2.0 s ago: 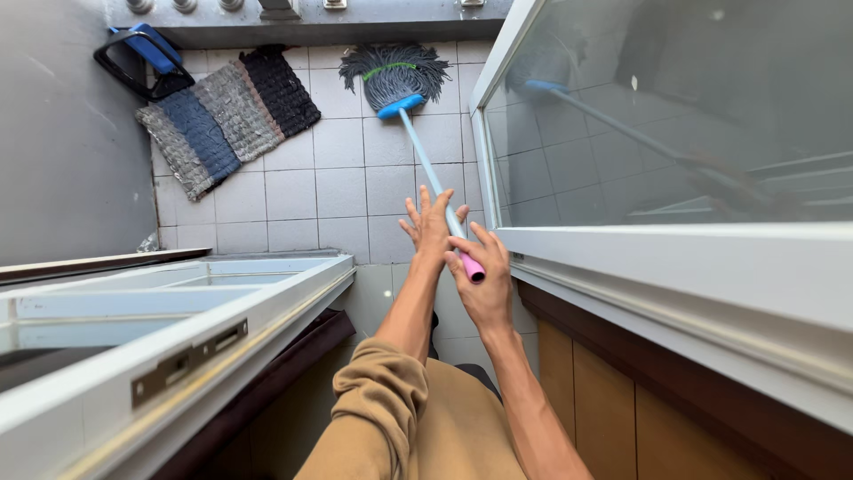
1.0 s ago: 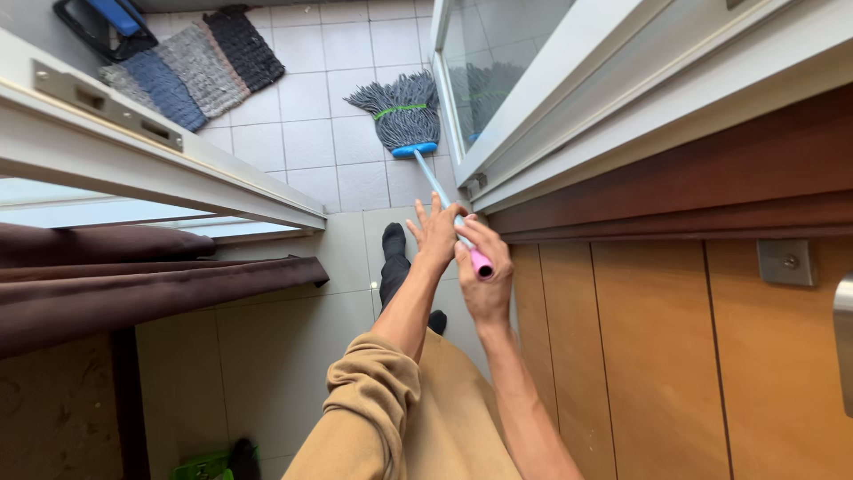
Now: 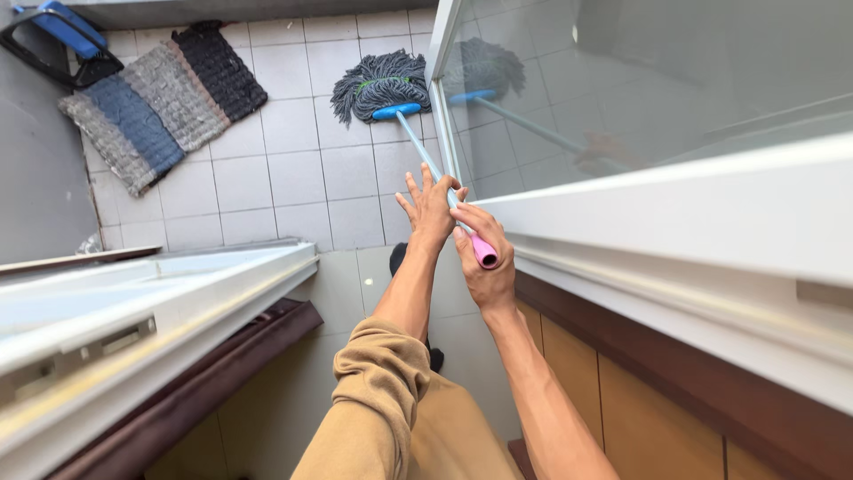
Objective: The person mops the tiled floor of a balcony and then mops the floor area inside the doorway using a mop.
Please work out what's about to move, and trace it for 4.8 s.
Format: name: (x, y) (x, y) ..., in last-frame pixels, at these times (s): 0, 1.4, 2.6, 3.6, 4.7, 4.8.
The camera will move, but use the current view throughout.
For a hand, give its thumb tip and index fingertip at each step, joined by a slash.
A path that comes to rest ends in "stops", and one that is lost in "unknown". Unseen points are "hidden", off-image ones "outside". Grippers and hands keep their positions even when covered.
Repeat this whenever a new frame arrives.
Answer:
grey string mop with blue handle and pink tip: (403, 120) (375, 197) (355, 131) (338, 53) (387, 236) (388, 231)
left hand: (467, 192)/(457, 188) (442, 264)/(431, 258) (420, 211)/(409, 205) (405, 153)/(395, 149) (445, 283)/(434, 276) (444, 279)/(435, 272)
right hand: (458, 232)/(453, 212) (414, 340)/(420, 325) (405, 254)/(399, 240) (380, 177)/(386, 166) (429, 370)/(427, 346) (429, 367)/(426, 342)

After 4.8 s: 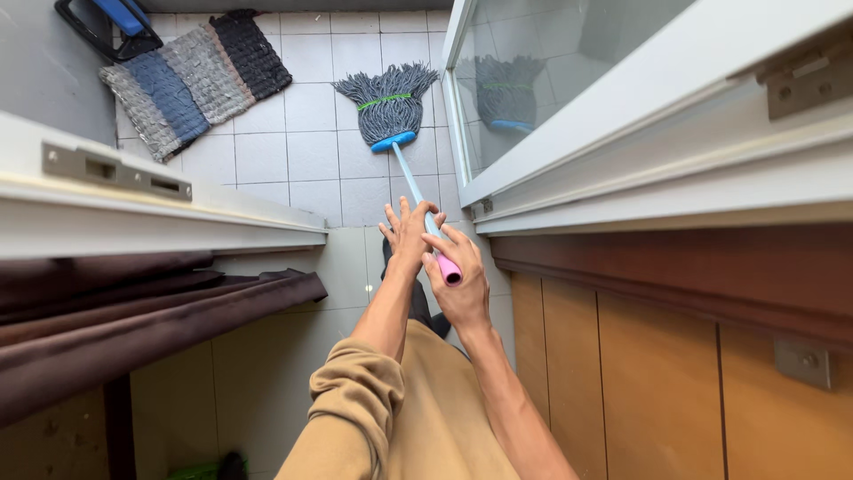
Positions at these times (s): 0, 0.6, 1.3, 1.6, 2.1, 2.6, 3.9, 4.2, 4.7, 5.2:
grey string mop with blue handle and pink tip: (397, 148) (377, 40) outside (376, 27) (410, 138) (428, 250) (409, 38) (403, 17) (399, 32) (402, 139)
left hand: (445, 216)/(436, 211) (427, 137)/(421, 132) (410, 112)/(403, 104) (417, 141)/(409, 132) (458, 221)/(447, 210) (487, 300)/(471, 294) (458, 130)/(448, 134) (448, 119)/(440, 119) (448, 144)/(438, 143) (456, 217)/(449, 214)
right hand: (424, 260)/(424, 237) (407, 145)/(408, 125) (386, 117)/(394, 98) (384, 163)/(394, 143) (426, 265)/(431, 250) (473, 375)/(479, 355) (445, 137)/(447, 122) (434, 125)/(438, 112) (425, 162)/(430, 150) (437, 261)/(444, 251)

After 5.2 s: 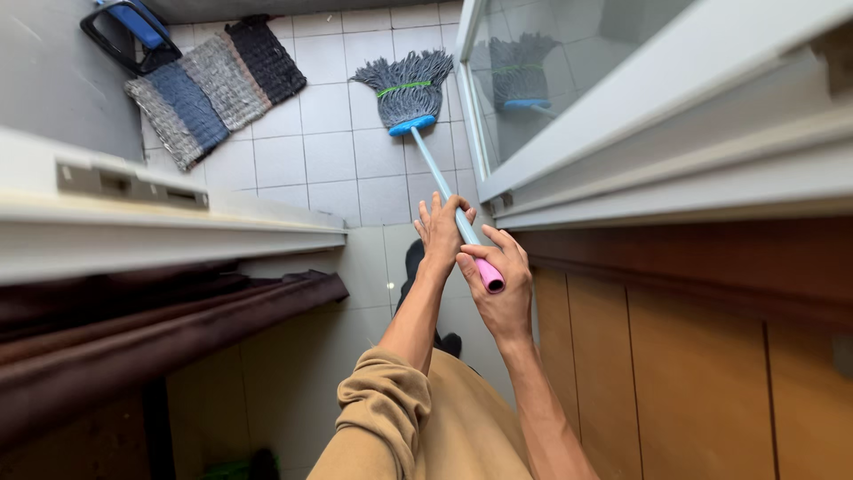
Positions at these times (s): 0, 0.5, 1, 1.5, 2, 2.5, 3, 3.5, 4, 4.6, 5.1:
grey string mop with blue handle and pink tip: (416, 133) (440, 262) (432, 215) (401, 89) (411, 100) (447, 186) (438, 339) outside outside outside outside
left hand: (475, 211)/(467, 208) (504, 292)/(494, 293) (485, 267)/(476, 266) (441, 178)/(431, 175) (443, 202)/(436, 193) (485, 273)/(476, 264) (482, 366)/(468, 355) (463, 464)/(451, 448) outside outside outside
right hand: (458, 259)/(465, 247) (508, 380)/(511, 368) (491, 342)/(488, 326) (423, 203)/(428, 187) (442, 225)/(456, 217) (506, 334)/(516, 313) outside/(490, 459) outside outside outside outside

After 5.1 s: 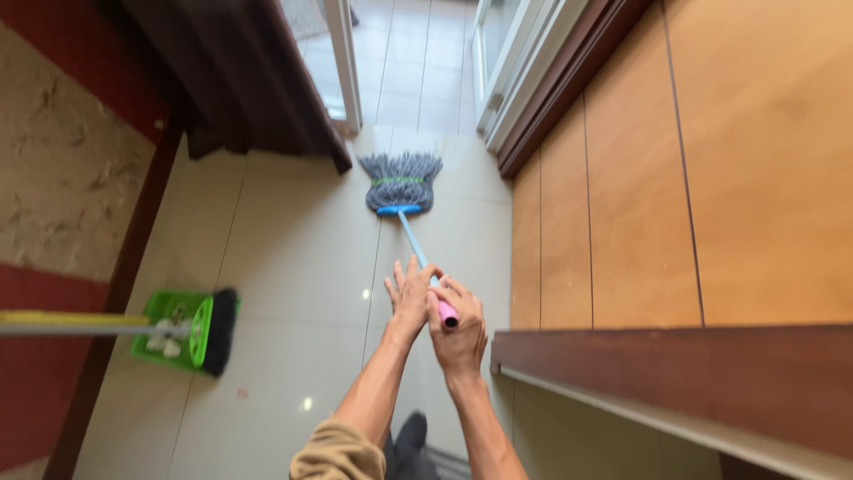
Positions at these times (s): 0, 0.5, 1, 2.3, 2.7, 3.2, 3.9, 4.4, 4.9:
grey string mop with blue handle and pink tip: (403, 217) (386, 213) (364, 224) (384, 240) (383, 231) (385, 254) (376, 247) (372, 194) (366, 203)
left hand: (445, 286)/(440, 276) (425, 254)/(420, 250) (424, 266)/(415, 259) (429, 258)/(429, 249) (424, 273)/(423, 258) (436, 292)/(427, 292) (426, 264)/(422, 261) (423, 189)/(421, 184) (424, 188)/(423, 180)
right hand: (429, 300)/(434, 288) (399, 282)/(404, 274) (389, 298)/(396, 292) (411, 280)/(417, 268) (402, 296)/(407, 283) (388, 331)/(401, 323) (400, 290)/(407, 280) (392, 199)/(398, 195) (393, 200)/(400, 198)

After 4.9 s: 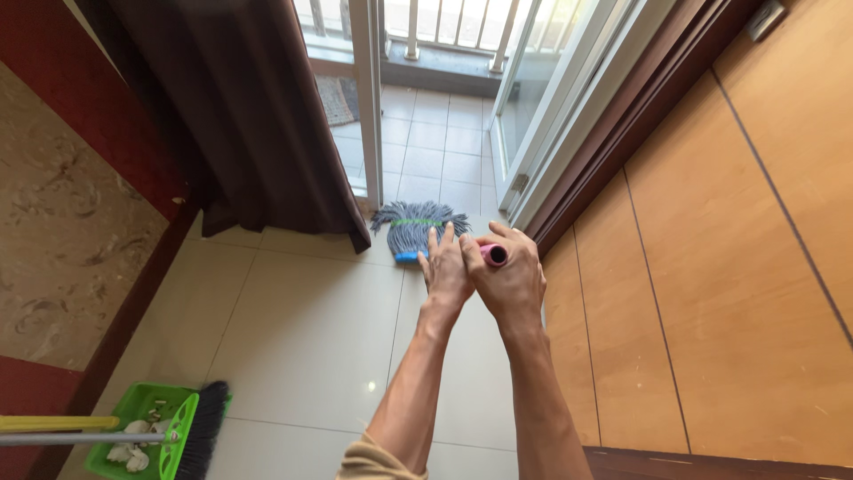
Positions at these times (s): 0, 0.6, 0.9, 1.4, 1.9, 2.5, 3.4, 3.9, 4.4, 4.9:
grey string mop with blue handle and pink tip: (416, 256) (404, 280) (404, 263) (413, 253) (422, 264) (435, 254) (441, 245) (438, 241) (430, 265) (419, 236)
left hand: (478, 248)/(475, 242) (471, 269)/(471, 261) (468, 263)/(466, 249) (477, 274)/(467, 268) (478, 285)/(476, 277) (467, 281)/(468, 265) (463, 280)/(466, 266) (464, 280)/(467, 267) (464, 313)/(468, 302) (428, 306)/(432, 286)
right hand: (464, 240)/(469, 241) (453, 266)/(464, 238) (446, 265)/(456, 238) (457, 276)/(470, 244) (459, 284)/(465, 253) (457, 289)/(463, 261) (452, 280)/(458, 256) (456, 286)/(465, 258) (463, 298)/(469, 270) (417, 255)/(422, 231)

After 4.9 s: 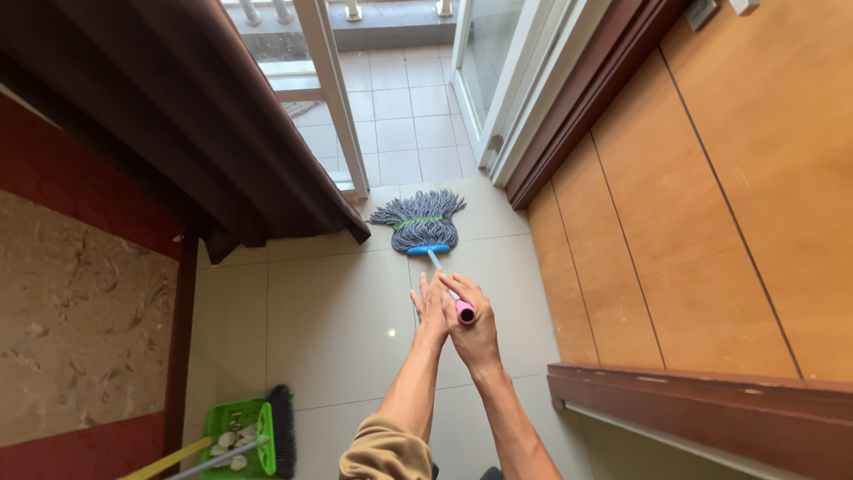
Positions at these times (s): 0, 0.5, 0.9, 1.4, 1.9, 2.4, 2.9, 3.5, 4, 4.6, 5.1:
grey string mop with blue handle and pink tip: (432, 255) (438, 141) (435, 89) (411, 2) outside (438, 67) (440, 58) outside outside (445, 12) (451, 23)
left hand: (452, 293)/(449, 274) (472, 210)/(461, 204) (469, 158)/(460, 155) (446, 73)/(439, 74) (436, 61)/(427, 58) (486, 139)/(476, 133) (477, 129)/(470, 128) (454, 31)/(448, 34) (457, 30)/(447, 31) (493, 66)/(481, 73) (494, 70)/(487, 79)
right hand: (446, 300)/(442, 277) (454, 217)/(456, 202) (458, 146)/(456, 134) (431, 46)/(432, 38) (414, 23)/(419, 22) (470, 109)/(471, 105) (464, 108)/(463, 100) outside outside (485, 36)/(488, 43) (501, 40)/(496, 34)

